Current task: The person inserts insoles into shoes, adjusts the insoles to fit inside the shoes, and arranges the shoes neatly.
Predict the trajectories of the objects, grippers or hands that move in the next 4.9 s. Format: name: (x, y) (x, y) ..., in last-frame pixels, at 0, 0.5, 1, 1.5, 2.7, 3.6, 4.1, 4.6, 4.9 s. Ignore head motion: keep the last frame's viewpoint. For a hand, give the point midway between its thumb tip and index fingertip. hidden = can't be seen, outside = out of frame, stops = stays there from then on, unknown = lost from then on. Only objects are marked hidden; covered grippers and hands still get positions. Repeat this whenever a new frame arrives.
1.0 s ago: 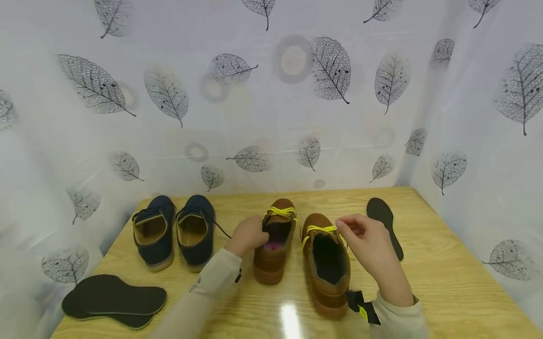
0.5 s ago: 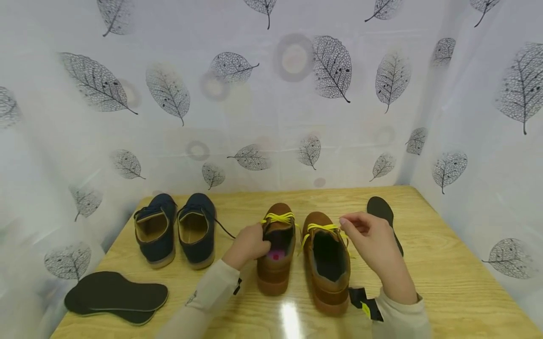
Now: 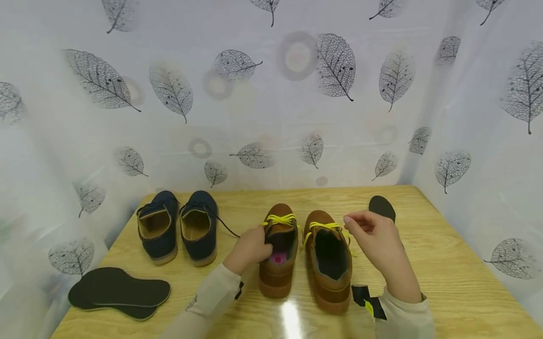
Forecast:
black insole: (384, 211) (384, 211) (384, 211) (384, 211) (380, 221) (368, 203) (295, 209) (284, 237) (282, 236)
left hand: (266, 244) (267, 248) (268, 255) (265, 244) (253, 235) (264, 231) (280, 224) (285, 245) (286, 242)
right hand: (345, 219) (347, 218) (355, 217) (378, 216) (391, 242) (392, 214) (350, 226) (323, 244) (300, 241)

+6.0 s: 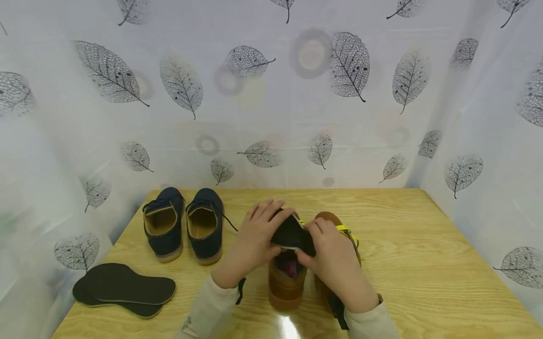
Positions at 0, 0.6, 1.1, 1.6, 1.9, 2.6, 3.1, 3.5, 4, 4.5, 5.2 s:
black insole: (299, 238) (335, 224) (320, 251) (315, 280) (313, 288) (307, 289) (302, 282) (300, 277) (301, 275) (299, 274) (295, 264)
left hand: (288, 229) (291, 241) (287, 241) (287, 235) stops
right hand: (302, 240) (337, 223) (323, 242) (316, 280) (313, 289) (303, 274) (294, 262) (291, 257) (287, 252) (290, 265) (301, 284)

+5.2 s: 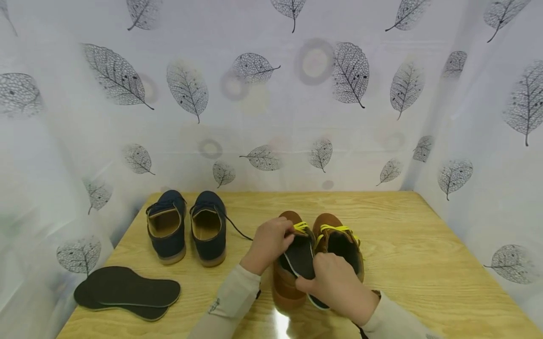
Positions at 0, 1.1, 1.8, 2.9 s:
black insole: (302, 264) (294, 257) (296, 263) (290, 258)
right hand: (308, 282) (294, 265) (302, 286) (291, 264)

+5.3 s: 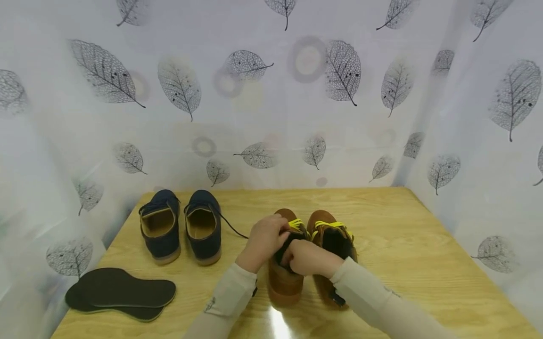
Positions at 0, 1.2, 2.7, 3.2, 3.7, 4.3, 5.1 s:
brown shoe with yellow laces: (285, 258) (289, 255) (289, 256) (289, 255) (289, 256) (287, 256) (294, 246)
brown shoe with yellow laces: (334, 250) (333, 255) (352, 224) (353, 215) (352, 211) stops
black insole: (284, 254) (296, 247) stops
left hand: (289, 234) (290, 233) (290, 233) (291, 233) (289, 233) (279, 245) (281, 240)
right hand: (290, 265) (350, 256) (370, 225) (371, 215) (369, 216) (297, 255) (307, 246)

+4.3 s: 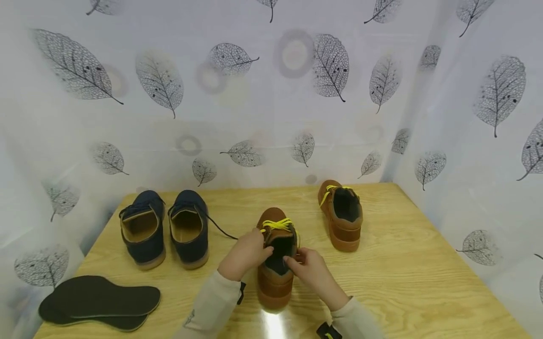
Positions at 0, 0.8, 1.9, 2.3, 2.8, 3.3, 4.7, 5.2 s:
brown shoe with yellow laces: (276, 258) (282, 248) (296, 216) stops
navy blue shoe: (188, 229) (188, 229) (188, 229) (188, 229) (188, 229) (188, 229) (192, 228) (214, 229)
left hand: (267, 247) (270, 241) (285, 211) (286, 204) (286, 210) (239, 210) (176, 228) (194, 226)
right hand: (286, 256) (297, 246) (313, 215) (311, 206) (311, 207) (310, 214) stops

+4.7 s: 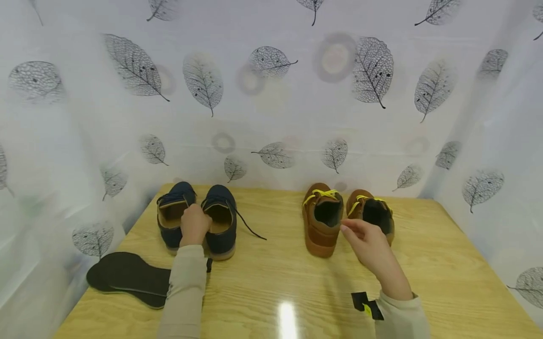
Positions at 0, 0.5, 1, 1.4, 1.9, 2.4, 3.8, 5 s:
navy blue shoe: (220, 222) (240, 225) (262, 234) (273, 242) (277, 245) (278, 245) (286, 251) (286, 251)
stacked pair of black insoles: (134, 278) (134, 278) (134, 278) (134, 278) (134, 278) (134, 278) (145, 280) (171, 274)
left hand: (205, 220) (222, 220) (245, 226) (255, 232) (259, 235) (262, 235) (116, 254) (143, 240)
right hand: (342, 225) (341, 226) (340, 227) (340, 228) (340, 228) (326, 236) (318, 243) (320, 244)

